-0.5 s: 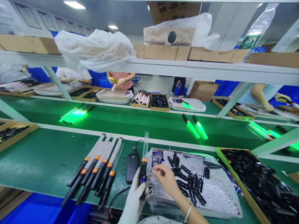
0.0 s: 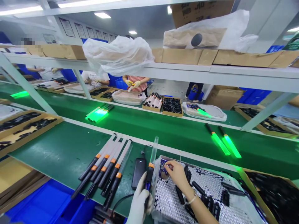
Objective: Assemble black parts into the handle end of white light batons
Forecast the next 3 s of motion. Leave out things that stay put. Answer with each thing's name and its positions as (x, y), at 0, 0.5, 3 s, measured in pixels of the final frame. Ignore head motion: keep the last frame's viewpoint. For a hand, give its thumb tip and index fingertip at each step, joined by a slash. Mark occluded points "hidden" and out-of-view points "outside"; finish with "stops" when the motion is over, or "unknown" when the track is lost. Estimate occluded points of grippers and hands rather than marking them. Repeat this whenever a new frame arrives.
light baton with black handle and orange ring: (151, 167) (152, 168) (227, 173)
left hand: (147, 182)/(150, 178) (146, 185)/(148, 177) (225, 190)/(217, 178)
right hand: (166, 166)/(165, 166) (151, 188)/(148, 185) (266, 205)/(258, 202)

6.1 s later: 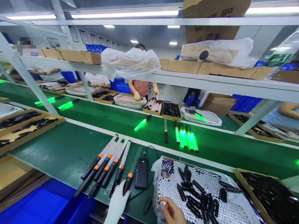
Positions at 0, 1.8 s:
light baton with black handle and orange ring: (131, 174) (152, 158)
left hand: (126, 191)/(124, 181) (146, 175)/(151, 175)

